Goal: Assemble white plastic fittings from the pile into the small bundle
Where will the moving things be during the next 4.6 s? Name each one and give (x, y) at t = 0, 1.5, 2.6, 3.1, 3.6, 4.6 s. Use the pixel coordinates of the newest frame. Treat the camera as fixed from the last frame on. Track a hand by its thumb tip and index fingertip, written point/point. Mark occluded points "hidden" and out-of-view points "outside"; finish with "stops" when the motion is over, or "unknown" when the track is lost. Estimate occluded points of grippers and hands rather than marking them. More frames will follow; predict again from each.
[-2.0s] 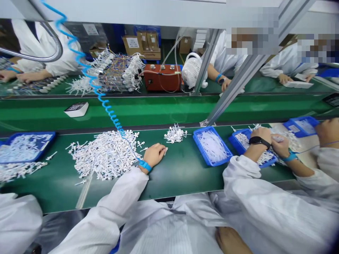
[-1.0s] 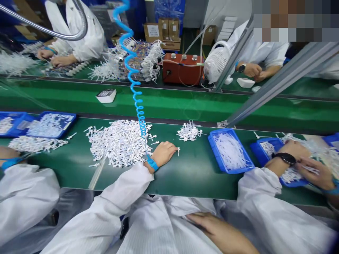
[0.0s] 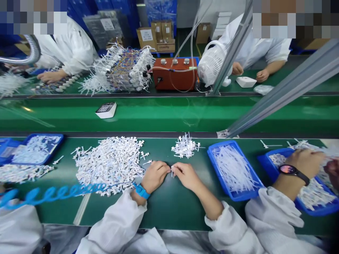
short translucent tube: hidden hidden hidden hidden (190, 155) (170, 166)
left hand: (169, 171)/(170, 170) (170, 169)/(172, 168) (200, 166)/(199, 163) (227, 163)/(226, 163) (187, 160)/(197, 155) (171, 163)/(172, 166)
right hand: (172, 168)/(172, 174) (175, 167)/(173, 172) (200, 164)/(201, 160) (305, 154)/(289, 143) unknown

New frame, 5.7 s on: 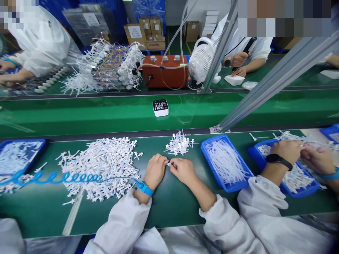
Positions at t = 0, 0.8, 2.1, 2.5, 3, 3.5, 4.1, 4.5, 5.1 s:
white plastic fitting: hidden hidden hidden hidden hidden hidden (141, 155) (154, 162) (166, 168)
left hand: (166, 161)/(167, 164) (167, 162)/(167, 165) (168, 163)/(168, 165) (167, 162)/(168, 164) (168, 164)/(167, 164) (172, 151)/(174, 149) (141, 157)/(143, 155) (156, 162)/(158, 160) (164, 170)/(169, 168)

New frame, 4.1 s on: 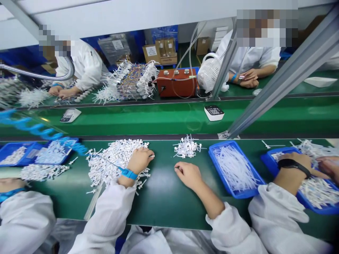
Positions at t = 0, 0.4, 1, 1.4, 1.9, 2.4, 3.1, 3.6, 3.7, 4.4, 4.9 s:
white plastic fitting: (152, 156) (163, 161) (174, 168) (172, 169) hidden hidden (184, 167) (177, 166) stops
short translucent tube: hidden hidden hidden hidden hidden hidden (195, 151) (174, 165) (173, 163) hidden hidden
left hand: (152, 157)/(153, 156) (165, 161)/(167, 160) (172, 169)/(176, 168) (173, 170)/(174, 167) (197, 164)/(200, 159) (226, 161)/(225, 163) (193, 153)/(194, 151) (173, 164)/(176, 163) (173, 164)/(175, 165) stops
right hand: (178, 169)/(175, 168) (177, 167)/(175, 165) (174, 168)/(174, 169) (175, 171)/(174, 172) (186, 165)/(191, 170) unknown

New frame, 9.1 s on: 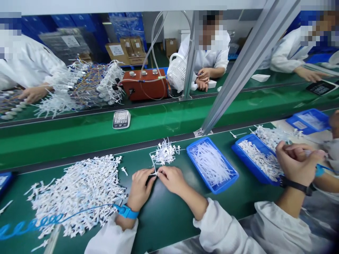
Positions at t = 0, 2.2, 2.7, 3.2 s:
right hand: (159, 173)/(158, 174) (157, 177)/(156, 176) (156, 178)/(155, 173) (155, 179)/(154, 175)

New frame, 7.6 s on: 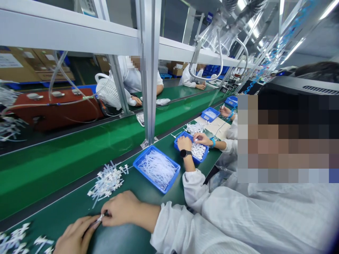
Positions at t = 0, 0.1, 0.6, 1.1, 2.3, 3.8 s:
left hand: (98, 224)/(99, 218) (98, 223)/(100, 219) (82, 213)/(88, 213) (89, 217)/(94, 215) (93, 215)/(98, 215) (95, 215)/(98, 218)
right hand: (101, 221)/(102, 213) (101, 221)/(102, 214) (104, 212)/(103, 213) (104, 213)/(103, 213) stops

